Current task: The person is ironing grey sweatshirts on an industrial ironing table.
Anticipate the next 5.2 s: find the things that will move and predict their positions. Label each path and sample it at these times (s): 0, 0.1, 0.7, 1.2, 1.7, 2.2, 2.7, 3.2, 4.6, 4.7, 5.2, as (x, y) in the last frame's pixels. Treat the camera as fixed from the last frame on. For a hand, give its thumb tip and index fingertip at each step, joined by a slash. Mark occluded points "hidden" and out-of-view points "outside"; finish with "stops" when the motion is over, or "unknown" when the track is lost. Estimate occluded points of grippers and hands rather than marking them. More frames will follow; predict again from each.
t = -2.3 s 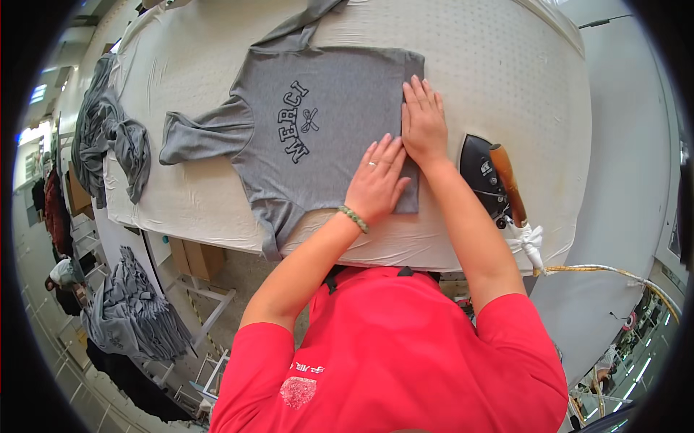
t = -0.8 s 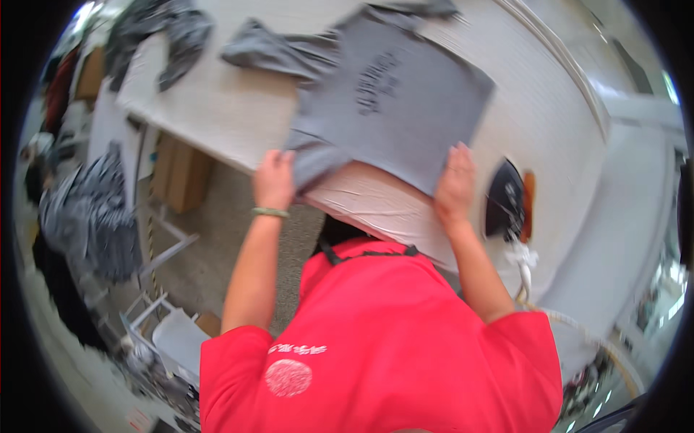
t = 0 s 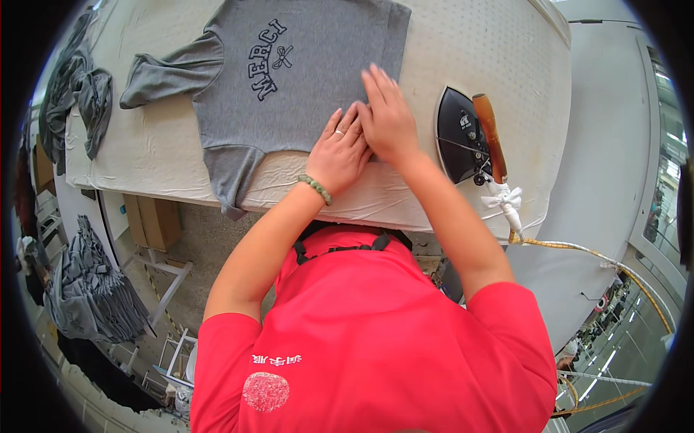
left hand: (371, 150)/(374, 119) (373, 150)/(378, 119) (226, 168)/(215, 160) (217, 144)/(217, 154) (219, 145)/(219, 149) (211, 141)/(207, 121) (229, 152)/(230, 145) (228, 147)/(225, 145) (217, 140)/(223, 145) (215, 136)/(224, 142) (217, 142)/(208, 150)
right hand: (358, 105)/(368, 74) (357, 62)/(375, 33) (369, 133)/(382, 99) (218, 115)/(206, 120) (212, 88)/(209, 89) (200, 95)/(191, 94) (275, 146)/(279, 143) (272, 147)/(276, 141) unknown

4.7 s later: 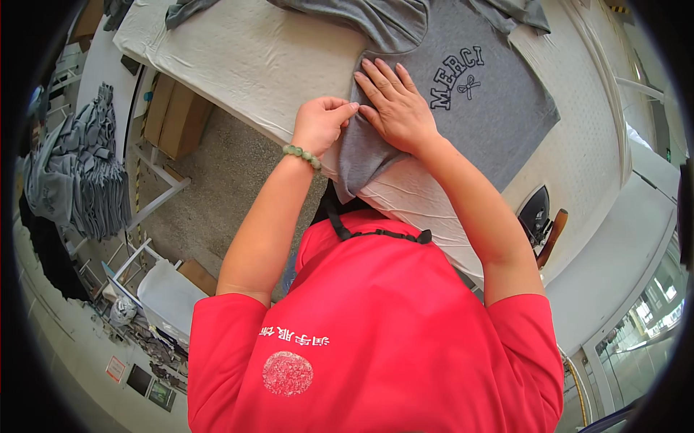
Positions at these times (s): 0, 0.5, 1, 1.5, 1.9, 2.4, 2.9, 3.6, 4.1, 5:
grey MERCI hoodie: (458, 87) (462, 84) (459, 68) (456, 67) (458, 68) (461, 70) (461, 74) (459, 74) stops
steam iron with wooden handle: (540, 222) (540, 222) (540, 222) (540, 222) (540, 222) (540, 222) (540, 222) (540, 222) (540, 222) (517, 92)
left hand: (355, 102)/(355, 111) (350, 108)/(335, 109) outside (414, 8)/(402, 6) (420, 1)/outside outside outside outside outside outside

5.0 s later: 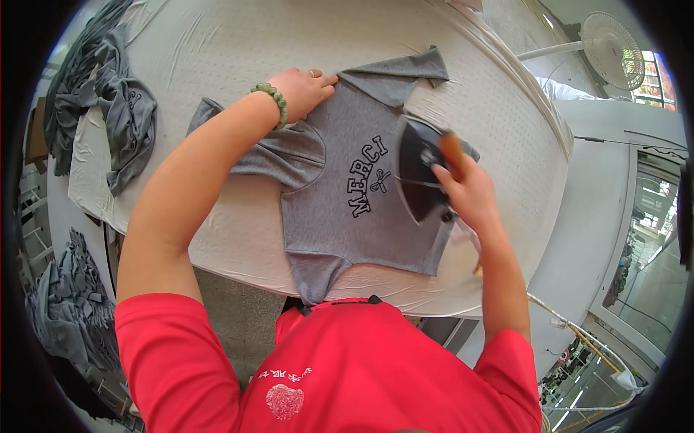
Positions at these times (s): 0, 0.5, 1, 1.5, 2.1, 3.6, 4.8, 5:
grey MERCI hoodie: (363, 179) (363, 179) (363, 179) (363, 179) (367, 184) (373, 180) (369, 177) (379, 175)
steam iron with wooden handle: (425, 168) (350, 111) (318, 115) (350, 219) (293, 245) (451, 260) (429, 129) (446, 133)
left hand: (301, 112)/(324, 91) (298, 120)/(307, 110) (295, 239)/(295, 213) (293, 242)/(286, 210) (312, 299)/(313, 297) (433, 215)/(446, 187) (390, 101)/(393, 95) (391, 108)/(405, 94)
right hand: (437, 166)/(449, 163) (360, 97)/(375, 99) (314, 102)/(332, 92) (370, 220)/(371, 197) (299, 250)/(304, 234) (455, 270)/(473, 248) (434, 137)/(440, 131) (447, 131)/(457, 128)

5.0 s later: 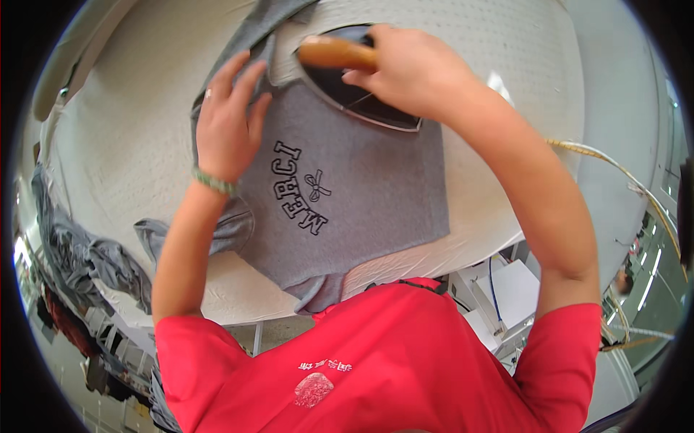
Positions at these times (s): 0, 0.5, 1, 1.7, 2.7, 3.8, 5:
grey MERCI hoodie: (304, 186) (304, 186) (304, 186) (294, 173) (296, 186) (294, 191) (303, 188)
steam iron with wooden handle: (356, 76) (440, 140) (447, 197) (331, 215) (301, 121) (261, 118) (324, 108)
left hand: (268, 96)/(267, 69) (379, 197)/(376, 152) (376, 199)/(372, 155) (297, 82)/(282, 77) (299, 73)/(282, 65) (209, 92)/(200, 86) (280, 72)/(263, 73)
right hand: (357, 69)/(374, 53) (449, 132)/(459, 135) (458, 204)/(473, 191) (347, 240)/(346, 227) (323, 132)/(325, 106) (272, 139)/(280, 112) (343, 114)/(348, 91)

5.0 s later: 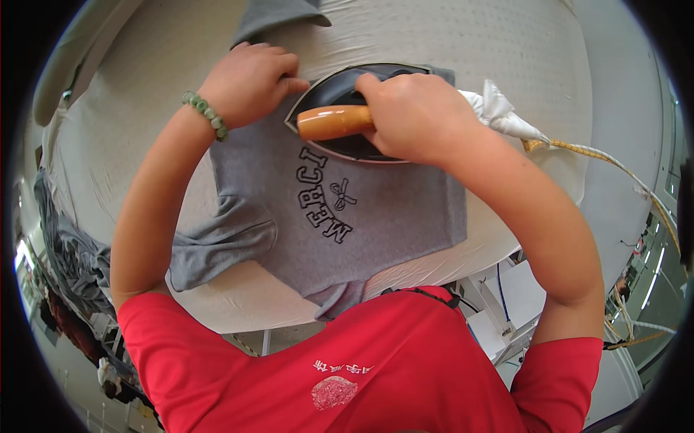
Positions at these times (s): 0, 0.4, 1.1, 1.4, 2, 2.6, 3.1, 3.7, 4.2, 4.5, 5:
grey MERCI hoodie: (325, 195) (324, 198) (329, 199) (331, 201) (332, 207) (322, 177) (356, 275) (314, 319) outside (227, 432) (210, 425)
steam iron with wooden handle: (352, 114) (323, 110) (279, 129) (276, 129) (338, 162) (538, 188) (547, 213) stops
left hand: (301, 74)/(283, 75) (270, 61)/(256, 55) (215, 111)/(210, 118) (215, 111)/(209, 118) (214, 167)/(186, 156) (284, 258)/(294, 269) (353, 344)/(365, 343) (302, 376)/(305, 369) outside outside outside
right hand: (370, 120)/(375, 96) (345, 113)/(350, 87) (295, 128)/(310, 106) (292, 128)/(308, 106) (337, 138)/(361, 100) (541, 166)/(552, 144) (304, 233)/(285, 228) (232, 281)/(229, 259) (143, 409)/(144, 414) (190, 426)/(187, 425) (171, 432)/(158, 427)

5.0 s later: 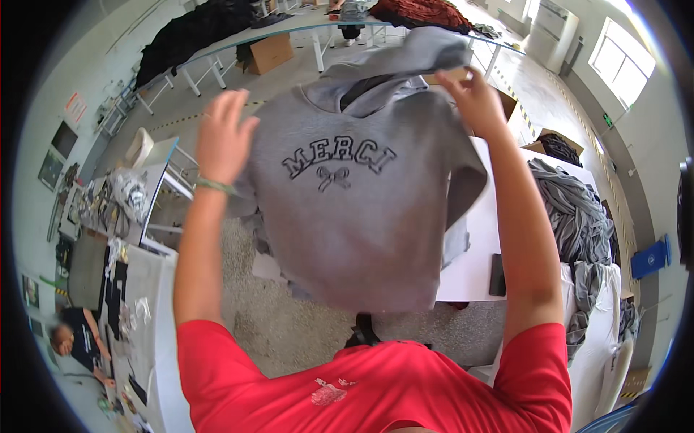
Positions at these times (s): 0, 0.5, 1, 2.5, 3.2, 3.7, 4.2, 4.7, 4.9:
grey MERCI hoodie: (345, 184) (370, 158) stops
grey MERCI hoodie: (583, 298) (583, 298) (583, 298) (520, 417) outside outside (538, 431) outside outside
left hand: (258, 127)/(250, 105) (370, 219)/(366, 200) unknown
right hand: (444, 98)/(461, 86) (464, 353)/(466, 352) (436, 420)/(439, 419) outside unknown

